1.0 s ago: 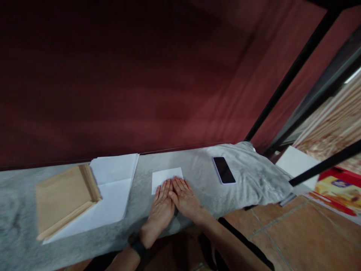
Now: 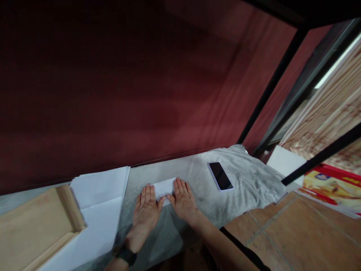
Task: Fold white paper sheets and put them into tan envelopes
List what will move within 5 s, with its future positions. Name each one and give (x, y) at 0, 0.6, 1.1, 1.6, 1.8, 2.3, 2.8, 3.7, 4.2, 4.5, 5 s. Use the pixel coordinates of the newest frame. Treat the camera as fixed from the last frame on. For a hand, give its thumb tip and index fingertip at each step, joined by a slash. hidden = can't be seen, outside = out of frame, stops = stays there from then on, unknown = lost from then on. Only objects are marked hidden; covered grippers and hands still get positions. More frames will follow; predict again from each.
folded white paper sheet: (164, 192) (165, 191) (163, 191) (163, 193) (165, 194) (164, 198) (164, 193) (173, 192) (173, 195) stops
left hand: (162, 198)/(151, 188) (158, 198)/(152, 185) (163, 209)/(165, 194) (155, 202)/(153, 188) (151, 195)/(151, 185) (149, 193)/(154, 192) (152, 183)/(158, 185) (157, 203)/(163, 190) (180, 226)/(179, 204) (176, 221)/(174, 202) (170, 211)/(165, 193)
right hand: (168, 196)/(174, 182) (172, 198)/(178, 183) (165, 208)/(167, 189) (173, 206)/(176, 190) (177, 202)/(178, 189) (179, 203)/(179, 188) (173, 203)/(167, 190) (183, 191)/(186, 185) (185, 193)/(188, 186) (183, 195)/(183, 194) (189, 194)/(188, 189)

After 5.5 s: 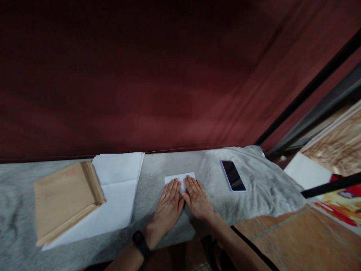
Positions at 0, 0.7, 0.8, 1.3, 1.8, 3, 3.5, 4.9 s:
left hand: (181, 200)/(182, 185) (175, 191)/(169, 177) (173, 191)/(168, 177) (182, 201)/(186, 185) (180, 202)/(176, 184) (189, 194)/(190, 182) (193, 190)/(197, 182) (182, 205)/(180, 187)
right hand: (183, 194)/(185, 181) (187, 190)/(190, 177) (187, 190)/(190, 177) (184, 196)/(183, 182) (187, 202)/(189, 185) (180, 226)/(184, 201) (179, 227)/(182, 201) (189, 200)/(189, 185)

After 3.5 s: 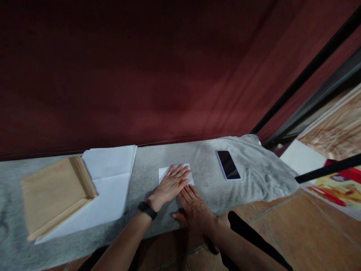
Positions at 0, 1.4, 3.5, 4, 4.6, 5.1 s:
left hand: (187, 181)/(191, 173) (176, 195)/(174, 178) (164, 169)/(163, 171) (168, 177)/(167, 165) (159, 181)/(169, 168) (158, 178)/(170, 169)
right hand: (173, 216)/(176, 192) (183, 190)/(184, 176) (176, 194)/(176, 175) (184, 174)/(183, 173) (190, 175)/(188, 170) (183, 181)/(179, 174)

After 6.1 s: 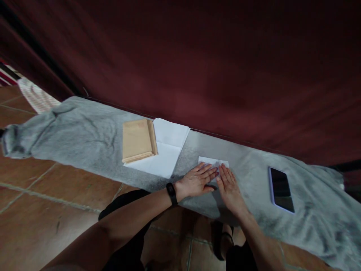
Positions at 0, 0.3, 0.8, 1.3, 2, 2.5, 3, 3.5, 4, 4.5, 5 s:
left hand: (213, 191)/(218, 175) (213, 193)/(217, 178) (209, 194)/(210, 173) (206, 192)/(206, 170) (203, 180)/(206, 169) (203, 176)/(208, 168) (211, 180)/(216, 169) (207, 177)/(204, 161) (207, 181)/(212, 168) (206, 182)/(206, 165) (207, 179)/(207, 164)
right hand: (218, 181)/(219, 167) (215, 181)/(216, 167) (219, 182)/(223, 168) (222, 182)/(227, 167) (227, 174)/(228, 166) (231, 176)/(229, 170) (213, 178)/(215, 166) (219, 180)/(225, 168) (212, 184)/(217, 170) (215, 186)/(222, 173) (219, 186)/(227, 174)

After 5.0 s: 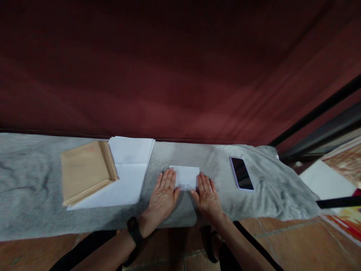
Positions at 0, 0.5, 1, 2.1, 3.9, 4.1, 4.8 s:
left hand: (180, 189)/(177, 173) (188, 199)/(187, 182) (180, 196)/(183, 180) (181, 180)/(179, 167) (176, 179)/(176, 161) (171, 178)/(176, 161) (190, 195)/(190, 179)
right hand: (193, 192)/(198, 177) (193, 191)/(198, 177) (182, 194)/(184, 179) (192, 188)/(196, 174) (202, 177)/(199, 173) (200, 181)/(202, 169) (194, 183)/(194, 173)

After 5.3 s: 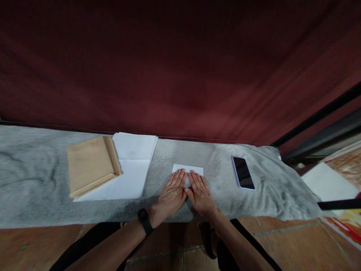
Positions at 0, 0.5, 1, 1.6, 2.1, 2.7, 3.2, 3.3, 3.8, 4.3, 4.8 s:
left hand: (184, 190)/(187, 175) (182, 188)/(178, 172) (187, 193)/(184, 176) (195, 208)/(192, 186) (194, 206)/(193, 185) (193, 197)/(192, 179) (191, 183)/(187, 170) (190, 183)/(185, 169) (182, 179)/(177, 166) (176, 176)/(174, 164) (178, 170)/(179, 167)
right hand: (187, 190)/(189, 175) (192, 191)/(197, 175) (195, 191)/(200, 175) (193, 190)/(192, 176) (192, 191)/(192, 176) (194, 190)/(194, 175) (194, 190)/(198, 174) (195, 190)/(199, 174) (199, 189)/(202, 175) (202, 187)/(202, 174) (188, 192)/(190, 178)

